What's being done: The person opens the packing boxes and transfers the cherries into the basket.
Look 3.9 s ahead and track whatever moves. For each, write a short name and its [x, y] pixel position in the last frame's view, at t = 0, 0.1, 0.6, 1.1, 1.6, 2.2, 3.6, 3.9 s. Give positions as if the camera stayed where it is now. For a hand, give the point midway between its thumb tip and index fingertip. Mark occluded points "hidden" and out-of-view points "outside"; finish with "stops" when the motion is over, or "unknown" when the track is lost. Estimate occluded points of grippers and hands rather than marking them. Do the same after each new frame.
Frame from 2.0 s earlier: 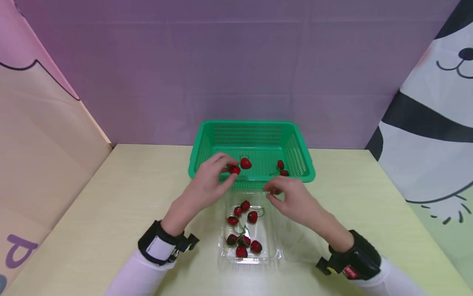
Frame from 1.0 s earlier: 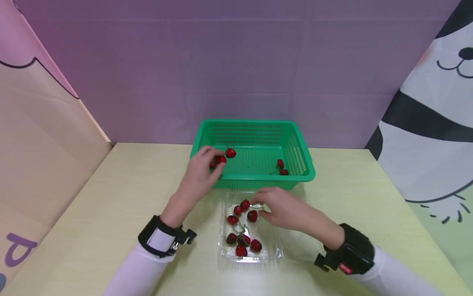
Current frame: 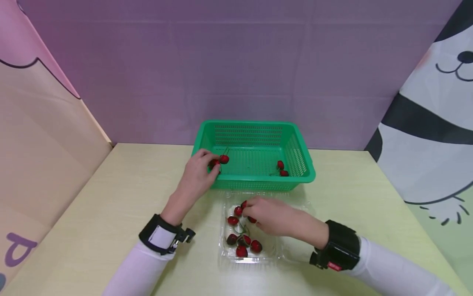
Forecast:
pair of red cherries: [220, 161] [219, 161] [215, 167] [216, 169] hidden hidden [216, 171] [216, 171]
pair of red cherries: [248, 212] [248, 212] [247, 212] [247, 212] [248, 212] [249, 210] [252, 201] [253, 200]
right hand: [252, 221] [252, 220] [252, 224] [252, 223] [253, 220] [252, 215] [255, 203] [257, 202]

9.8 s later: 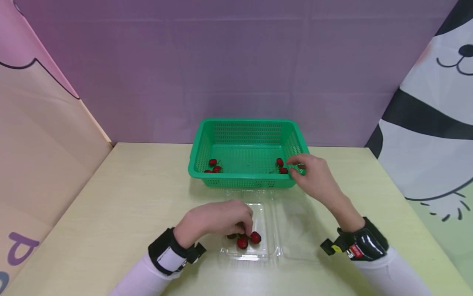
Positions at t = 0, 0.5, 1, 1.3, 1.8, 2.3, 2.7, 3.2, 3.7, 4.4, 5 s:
pair of red cherries: [249, 240] [250, 233] [252, 226] [254, 220] [253, 215] [251, 204] [248, 195] [247, 179] [236, 165] [225, 161] [220, 164]
left hand: [247, 236] [247, 230] [250, 223] [251, 218] [250, 214] [246, 203] [243, 195] [239, 178] [230, 166] [219, 163] [216, 162]
right hand: [290, 166] [287, 168] [282, 172] [281, 175] [282, 180] [283, 189] [273, 202] [256, 217] [245, 229] [244, 235] [244, 237]

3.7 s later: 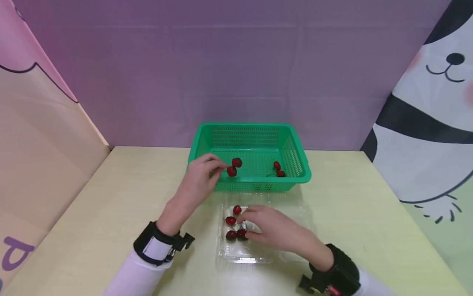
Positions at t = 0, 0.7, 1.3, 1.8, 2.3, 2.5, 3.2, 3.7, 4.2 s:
pair of red cherries: [234, 167] [223, 163] [218, 167] [216, 170] [215, 170] [214, 171] [214, 172] [215, 172] hidden
pair of dark red cherries: [236, 235] [236, 235] [236, 236] [236, 235] [237, 232] [238, 230] [242, 218] [246, 208] [254, 196]
left hand: [228, 168] [217, 165] [214, 165] [213, 165] [213, 165] [213, 166] [213, 167] [214, 166] [222, 167]
right hand: [243, 232] [242, 238] [242, 239] [243, 240] [244, 232] [243, 230] [248, 214] [254, 206] [262, 194]

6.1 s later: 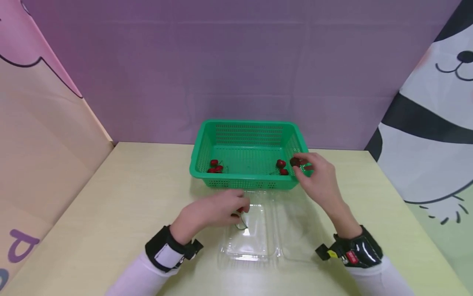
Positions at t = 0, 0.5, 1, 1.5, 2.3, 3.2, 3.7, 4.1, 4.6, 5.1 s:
pair of small red cherries: [237, 213] hidden hidden hidden [241, 217] [243, 212] [247, 208] [249, 198] [247, 182] [234, 166]
left hand: [243, 217] [240, 221] [239, 222] [235, 220] [237, 219] [246, 214] [252, 208] [252, 198] [249, 181] [235, 163]

